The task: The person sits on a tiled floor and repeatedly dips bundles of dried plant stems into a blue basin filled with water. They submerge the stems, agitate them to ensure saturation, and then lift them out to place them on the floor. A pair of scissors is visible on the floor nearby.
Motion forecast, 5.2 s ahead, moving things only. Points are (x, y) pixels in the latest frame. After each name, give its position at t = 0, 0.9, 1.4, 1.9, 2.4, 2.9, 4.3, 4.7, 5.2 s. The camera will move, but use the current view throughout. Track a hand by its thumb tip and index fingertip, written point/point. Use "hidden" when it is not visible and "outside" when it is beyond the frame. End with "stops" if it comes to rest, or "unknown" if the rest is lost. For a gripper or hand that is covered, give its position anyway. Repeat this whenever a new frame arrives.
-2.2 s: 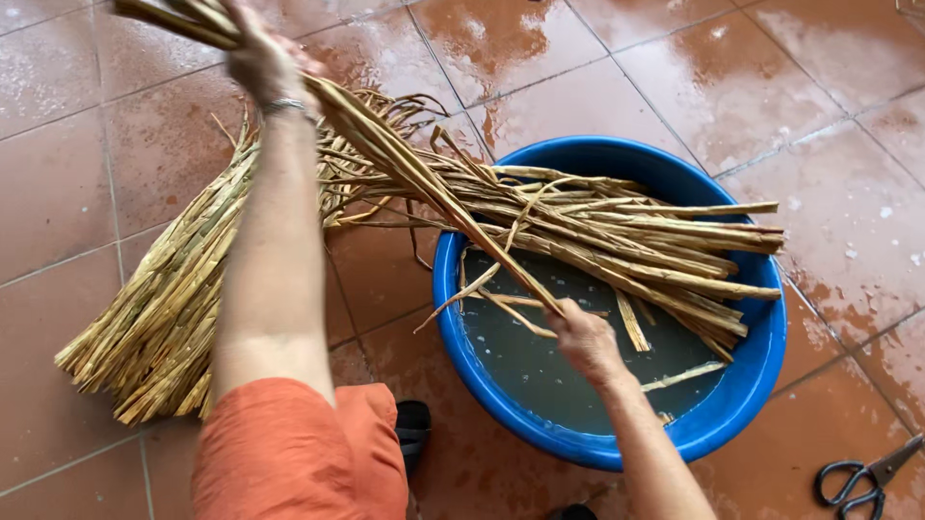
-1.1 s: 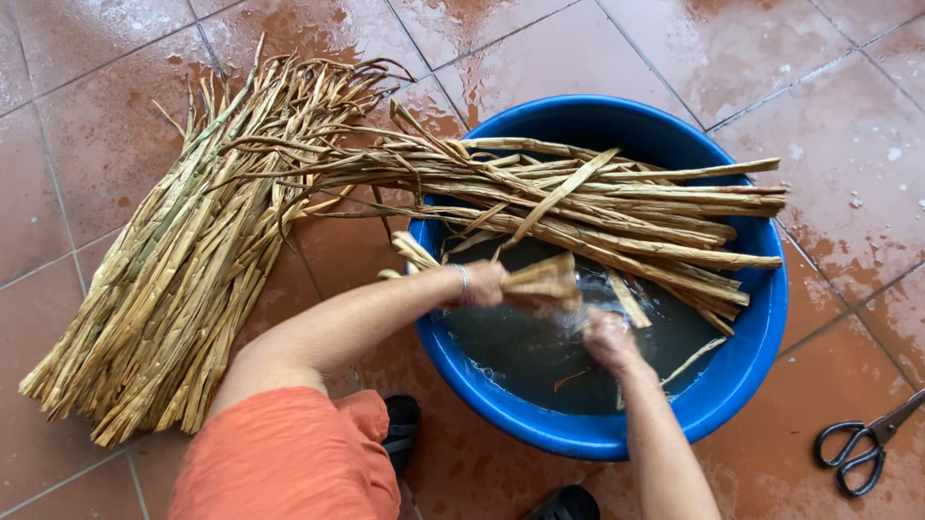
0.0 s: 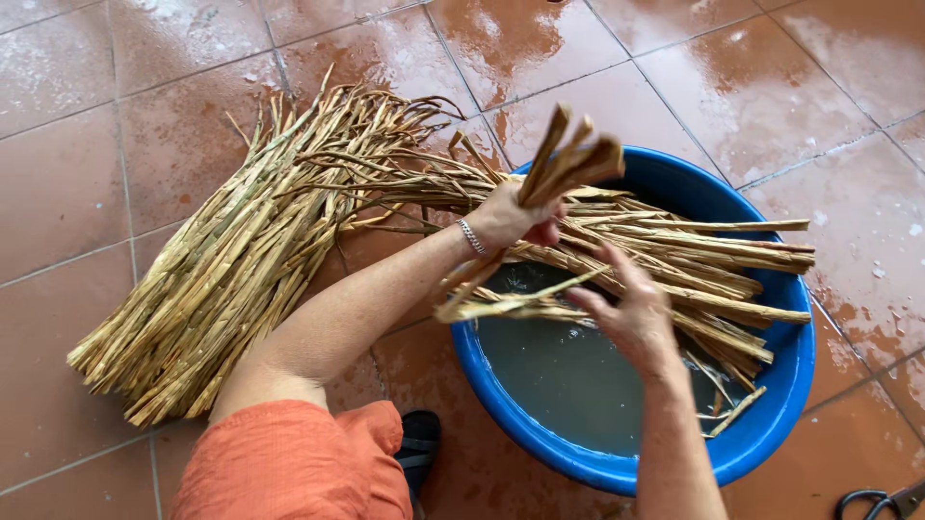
bundle of dried plant stems: (499, 246) (363, 227) (379, 204) (220, 222) (217, 238) hidden hidden hidden hidden
bundle of dried plant stems: hidden hidden hidden hidden hidden (526, 315) (546, 355) (588, 351) (656, 364)
left hand: (559, 204)/(562, 211) (251, 126)/(281, 143) (211, 168)/(239, 177) (118, 294)/(145, 289) (121, 315)/(134, 338) (430, 237)/(435, 231) (658, 317)/(655, 339) (704, 322)/(695, 345) (725, 358)/(705, 358)
right hand: (569, 296)/(606, 240) (513, 341)/(517, 333) (579, 260)/(582, 252) (474, 228)/(479, 216) (540, 314)/(541, 294) (552, 337)/(557, 331) (674, 309)/(653, 308) (752, 286)/(740, 284) (911, 325)/(897, 322)

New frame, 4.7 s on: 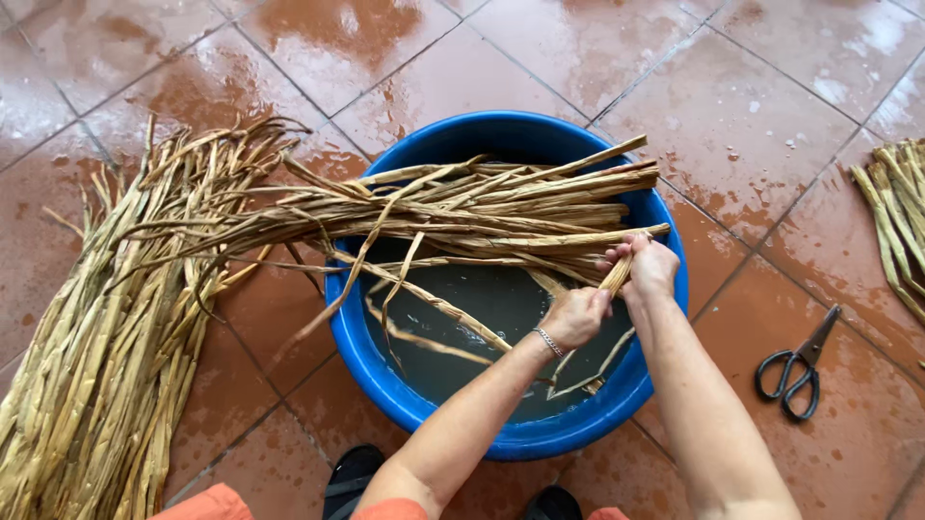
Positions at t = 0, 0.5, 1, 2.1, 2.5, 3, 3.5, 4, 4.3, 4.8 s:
bundle of dried plant stems: (509, 348) (576, 338) (614, 332) (564, 394) (564, 406) (566, 404) (567, 411) (554, 386) (582, 367) (631, 339)
left hand: (602, 288)/(602, 311) (626, 323)/(610, 326) (511, 348)/(505, 350) (475, 340)/(478, 326) (530, 316)/(527, 320) (556, 319)/(554, 325) (553, 301)/(560, 313) (596, 281)/(594, 294) (619, 307)/(607, 315) (513, 358)/(509, 359)
right hand: (638, 234)/(626, 236) (778, 225)/(767, 227) (858, 276)/(845, 273) (575, 308)/(577, 299) (590, 287)/(579, 288) (559, 301)/(565, 305) (576, 286)/(562, 285) (602, 251)/(592, 260) (691, 222)/(681, 229) (800, 254)/(793, 257)

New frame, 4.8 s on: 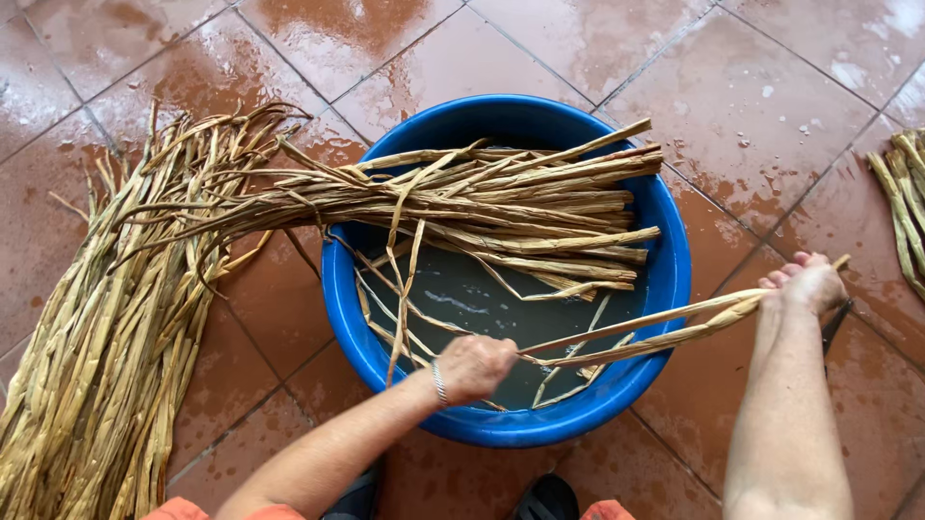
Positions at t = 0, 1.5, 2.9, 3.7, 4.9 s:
bundle of dried plant stems: (629, 341) (550, 407) (587, 405) (555, 400) (526, 415)
left hand: (505, 358)/(501, 359) (553, 281)/(566, 292) (549, 306)/(546, 317) (589, 290)/(589, 311) (465, 308)/(467, 301)
right hand: (809, 256)/(802, 259) (603, 273)/(593, 266) (646, 260)/(638, 264) (610, 245)/(599, 253) (523, 317)/(532, 321)

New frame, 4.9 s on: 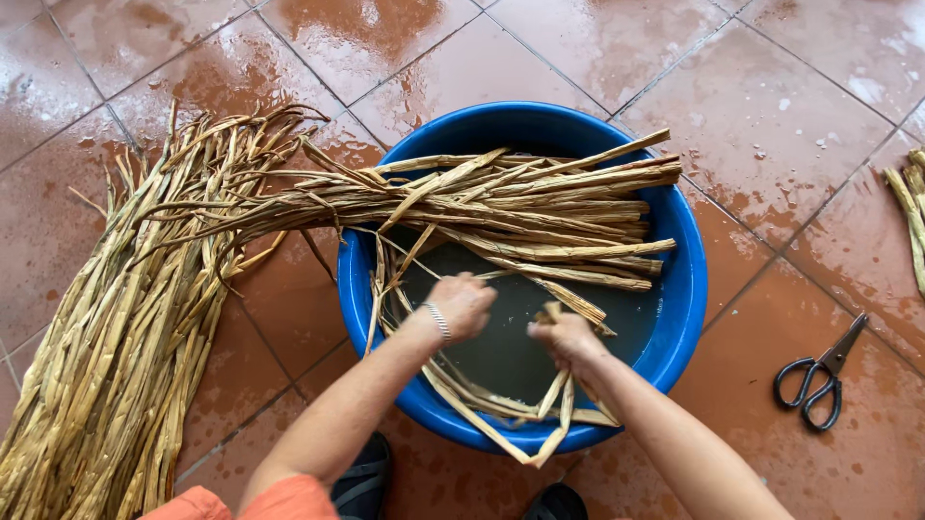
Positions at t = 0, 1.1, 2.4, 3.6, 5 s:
bundle of dried plant stems: (538, 422) (556, 388) (550, 414) (562, 386) (637, 319)
left hand: (478, 313)/(479, 306) (610, 289)/(603, 296) (569, 318)/(569, 306) (614, 274)/(614, 289) (558, 364)/(546, 368)
right hand: (535, 323)/(544, 327) (633, 251)/(618, 257) (548, 337)/(558, 346) (628, 265)/(607, 257) (841, 255)/(830, 253)

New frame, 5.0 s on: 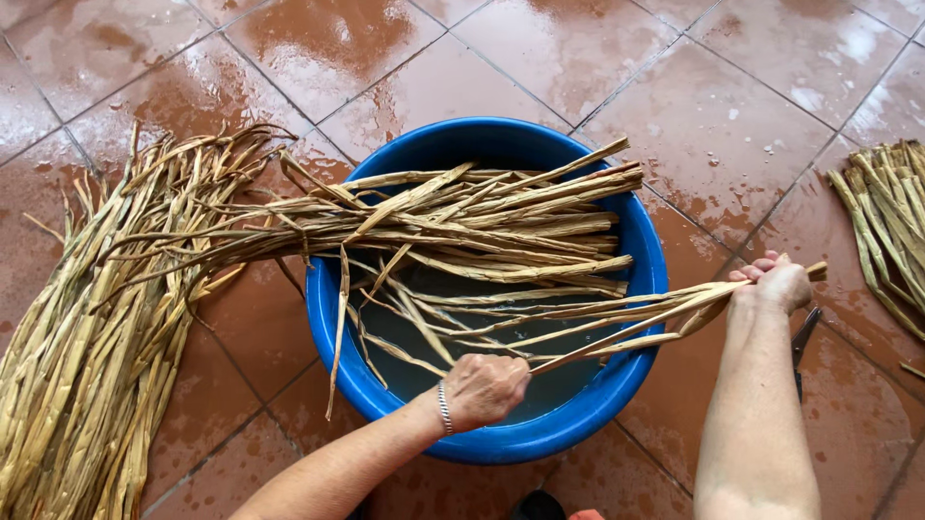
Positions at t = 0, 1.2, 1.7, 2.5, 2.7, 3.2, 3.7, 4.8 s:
bundle of dried plant stems: (600, 326) (527, 407) (532, 405) (531, 393) (530, 389) (552, 331) (575, 340) (538, 406)
left hand: (523, 376)/(511, 380) (511, 320)/(510, 322) (536, 325)/(539, 312) (571, 288)/(578, 294) (572, 290)/(575, 289) (572, 334)/(565, 337) (419, 346)/(413, 346) (502, 304)/(503, 304)
right hand: (786, 259)/(776, 257) (562, 304)/(561, 310) (585, 290)/(581, 284) (579, 275)/(568, 275) (586, 268)/(577, 269) (701, 233)/(689, 238) (729, 257)/(713, 261) (583, 296)/(579, 296)

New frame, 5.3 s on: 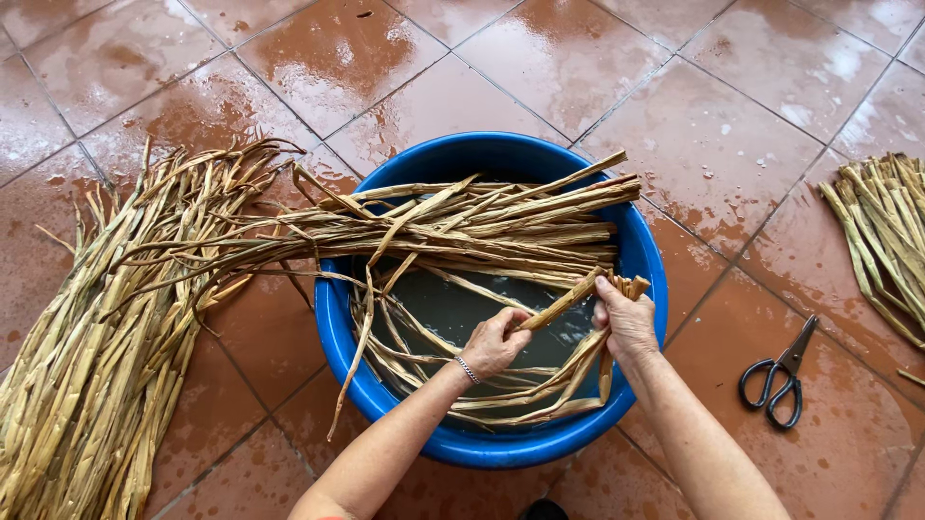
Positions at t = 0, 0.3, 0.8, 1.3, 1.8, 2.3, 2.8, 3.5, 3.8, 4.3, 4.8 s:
bundle of dried plant stems: (549, 394) (559, 386) (556, 395) (551, 397) (556, 417) (552, 394) (549, 388) (547, 400) (541, 392) (552, 389) (551, 387)
left hand: (525, 331)/(523, 322) (506, 304)/(512, 294) (493, 275)/(499, 267) (520, 311)/(515, 305) (501, 302)/(515, 287) (525, 329)/(524, 330) (544, 336)/(551, 311) (523, 300)/(530, 285) (539, 310)/(544, 288) (557, 316)/(566, 307) (578, 305)/(582, 302)
right hand: (601, 279)/(602, 283) (613, 276)/(612, 263) (569, 326)/(551, 300) (556, 315)/(548, 301) (568, 316)/(574, 324) (562, 329)/(556, 316) (567, 331)/(555, 315) (589, 289)/(576, 280) (590, 276)/(580, 276) (597, 269)/(591, 266) (589, 270)/(580, 268)

